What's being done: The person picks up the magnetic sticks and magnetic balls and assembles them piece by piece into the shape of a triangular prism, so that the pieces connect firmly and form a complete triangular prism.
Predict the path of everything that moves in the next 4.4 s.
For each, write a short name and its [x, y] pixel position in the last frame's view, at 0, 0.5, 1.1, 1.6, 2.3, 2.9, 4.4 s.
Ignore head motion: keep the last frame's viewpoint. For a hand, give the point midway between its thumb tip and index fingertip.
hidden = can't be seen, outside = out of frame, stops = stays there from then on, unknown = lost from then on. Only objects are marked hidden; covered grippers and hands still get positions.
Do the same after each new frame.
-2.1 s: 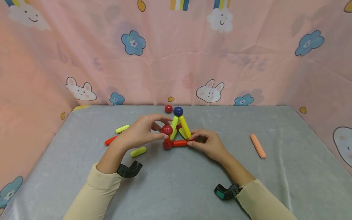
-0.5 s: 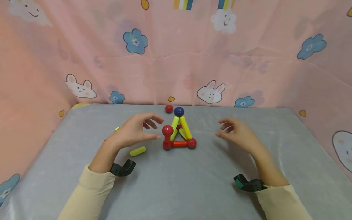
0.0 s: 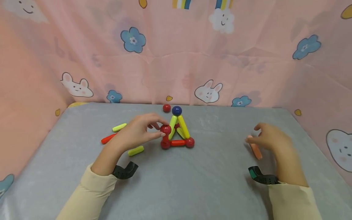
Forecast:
long peach magnetic stick: [255, 148] [248, 135] [194, 132] [182, 137] [181, 136] [180, 136] [171, 138]
left hand: [171, 131] [172, 132] [173, 131] [172, 131] [173, 132] [173, 131] [147, 153]
right hand: [256, 136] [247, 133] [194, 132] [183, 137] [184, 138] [191, 134] [188, 146]

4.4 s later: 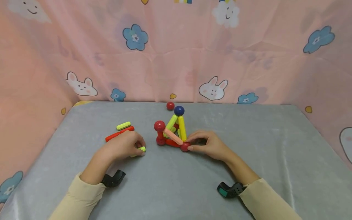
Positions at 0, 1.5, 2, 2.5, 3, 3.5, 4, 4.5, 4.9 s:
short lime magnetic stick: [140, 150] [182, 138] [187, 135] stops
left hand: [151, 151] [160, 122] [165, 135] [167, 139] [165, 141] [133, 131] stops

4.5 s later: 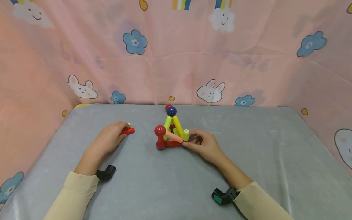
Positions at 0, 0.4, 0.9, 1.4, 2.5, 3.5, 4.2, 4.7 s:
short red magnetic stick: [128, 131] [128, 131] [128, 131] [127, 130] [128, 115] [165, 119] [167, 119] [163, 123]
left hand: [134, 131] [134, 131] [134, 131] [134, 130] [136, 114] [173, 119] [173, 120] [164, 128]

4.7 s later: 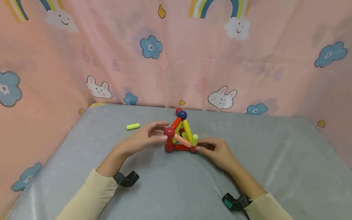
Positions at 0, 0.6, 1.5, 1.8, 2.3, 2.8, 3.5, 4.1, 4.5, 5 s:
magnetic stick-and-ball structure: [181, 135] [176, 140] [176, 140] [176, 140] [176, 140] [177, 140] stops
short red magnetic stick: [128, 144] [128, 144] [128, 144] [128, 144] [128, 144] [128, 144] [128, 144] [129, 142] [148, 127] [179, 135]
red magnetic ball: [179, 112] [179, 112] [189, 113] [196, 119] [184, 141] [191, 138] stops
left hand: [174, 131] [169, 143] [169, 145] [170, 145] [170, 145] [171, 145] [168, 145] [139, 143] [159, 130] [186, 138]
right hand: [200, 146] [197, 144] [193, 111] [201, 116] [191, 142] [190, 151] [192, 152] [189, 151] [191, 151] [192, 151]

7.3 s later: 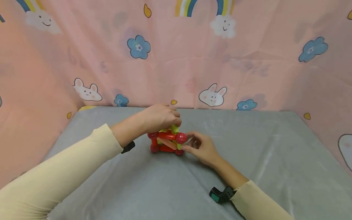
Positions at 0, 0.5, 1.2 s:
magnetic stick-and-ball structure: [168, 138] [167, 138] [176, 138]
short lime magnetic stick: [175, 129] [176, 127] [181, 124]
left hand: [179, 129] [179, 128] [186, 126]
right hand: [187, 143] [185, 141] [192, 135]

